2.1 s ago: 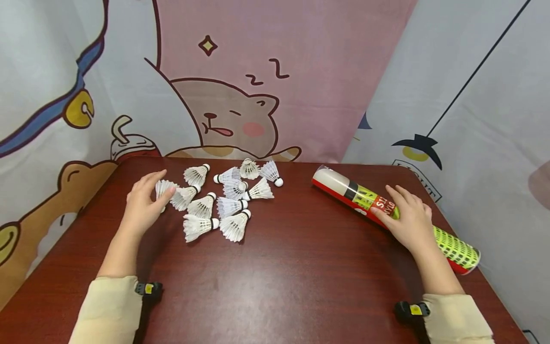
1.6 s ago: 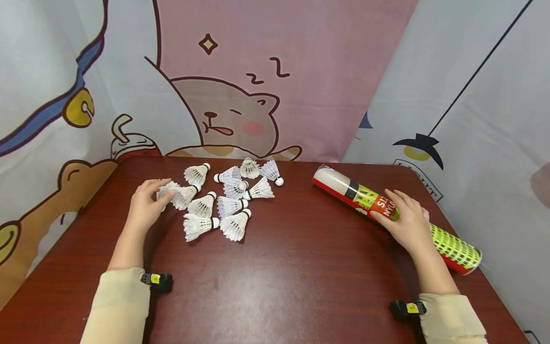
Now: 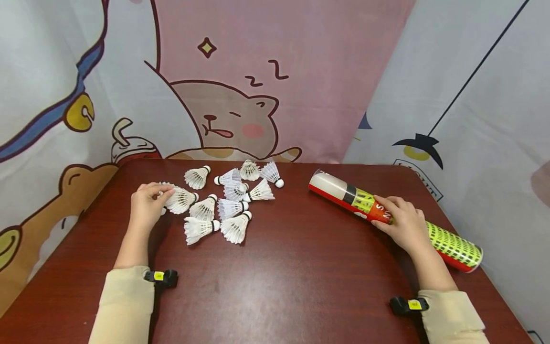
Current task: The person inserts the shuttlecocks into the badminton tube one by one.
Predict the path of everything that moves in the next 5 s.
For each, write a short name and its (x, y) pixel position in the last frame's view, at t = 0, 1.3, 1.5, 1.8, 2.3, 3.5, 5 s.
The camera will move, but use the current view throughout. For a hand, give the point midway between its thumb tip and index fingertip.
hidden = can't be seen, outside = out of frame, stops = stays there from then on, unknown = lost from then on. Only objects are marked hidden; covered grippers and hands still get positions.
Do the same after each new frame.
red and green shuttlecock tube: (389, 216) (373, 212) (372, 212) (370, 213) (366, 212) (364, 217) (361, 220)
white feather shuttlecock: (181, 200) (209, 195) (218, 197) (230, 199) (239, 199) (269, 191) (281, 201)
left hand: (177, 189) (206, 182) (216, 184) (228, 184) (235, 185) (266, 178) (289, 194)
right hand: (381, 210) (371, 211) (370, 212) (370, 214) (367, 216) (369, 222) (367, 226)

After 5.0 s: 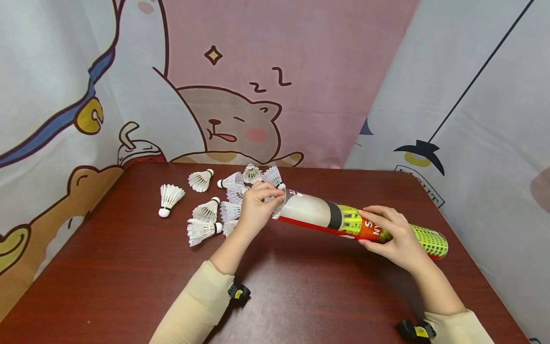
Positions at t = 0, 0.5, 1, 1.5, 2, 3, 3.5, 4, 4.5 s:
left hand: (291, 196) (292, 194) (278, 185) (243, 173) (212, 175) (205, 205) (206, 206) (200, 202) (195, 193)

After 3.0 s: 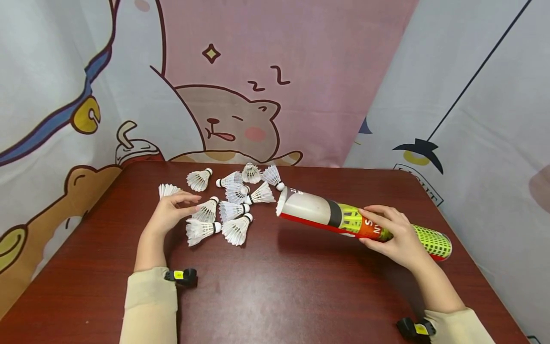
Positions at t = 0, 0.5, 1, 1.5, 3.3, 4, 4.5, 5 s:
white feather shuttlecock: (206, 209) (206, 209) (202, 209) (199, 202) (255, 203) (268, 212) stops
left hand: (204, 204) (204, 206) (198, 202) (194, 192) (248, 193) (268, 200) (275, 202) (281, 204)

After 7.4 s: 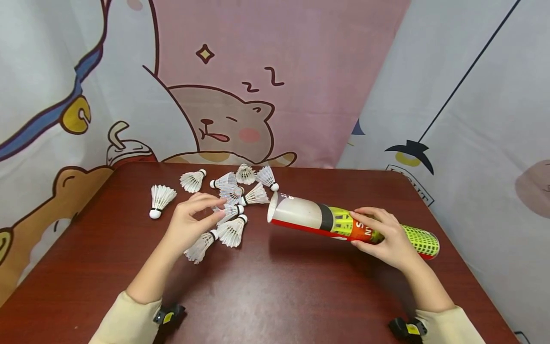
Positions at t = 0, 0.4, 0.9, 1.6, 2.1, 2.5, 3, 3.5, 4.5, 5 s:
white feather shuttlecock: (200, 247) (200, 247) (200, 247) (199, 244) (201, 243) (197, 241) (195, 239) (207, 229) (245, 212) (260, 209)
left hand: (229, 209) (213, 220) (196, 227) (195, 237) (195, 238) (192, 233) (192, 227) (205, 218) (242, 200) (263, 199)

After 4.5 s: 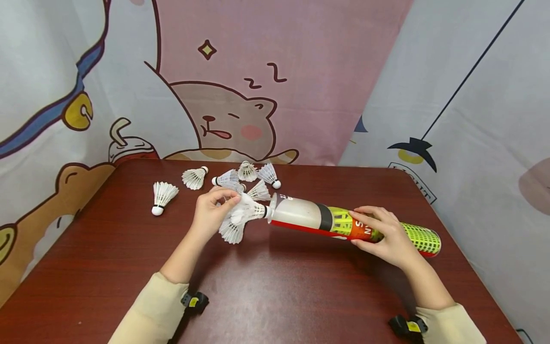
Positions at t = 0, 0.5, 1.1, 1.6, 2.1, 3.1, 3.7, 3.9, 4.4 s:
white feather shuttlecock: (248, 209) (263, 207) (268, 210) (271, 212) hidden hidden hidden hidden hidden
left hand: (244, 198) (265, 196) (276, 200) (281, 205) (282, 205) (255, 200) (242, 214) (238, 217) (235, 219)

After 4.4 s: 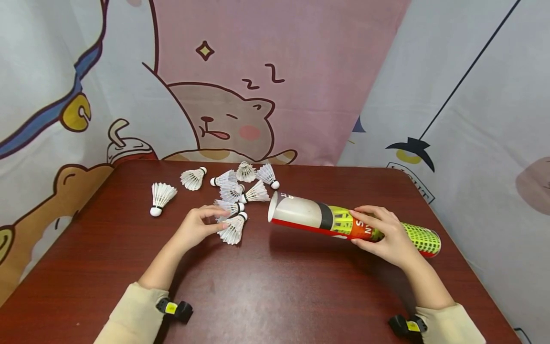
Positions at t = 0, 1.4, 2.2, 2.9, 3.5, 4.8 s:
white feather shuttlecock: (233, 228) (240, 225) (249, 212) (262, 209) (264, 211) (269, 212)
left hand: (233, 220) (239, 213) (250, 198) (268, 195) (272, 199) (280, 203)

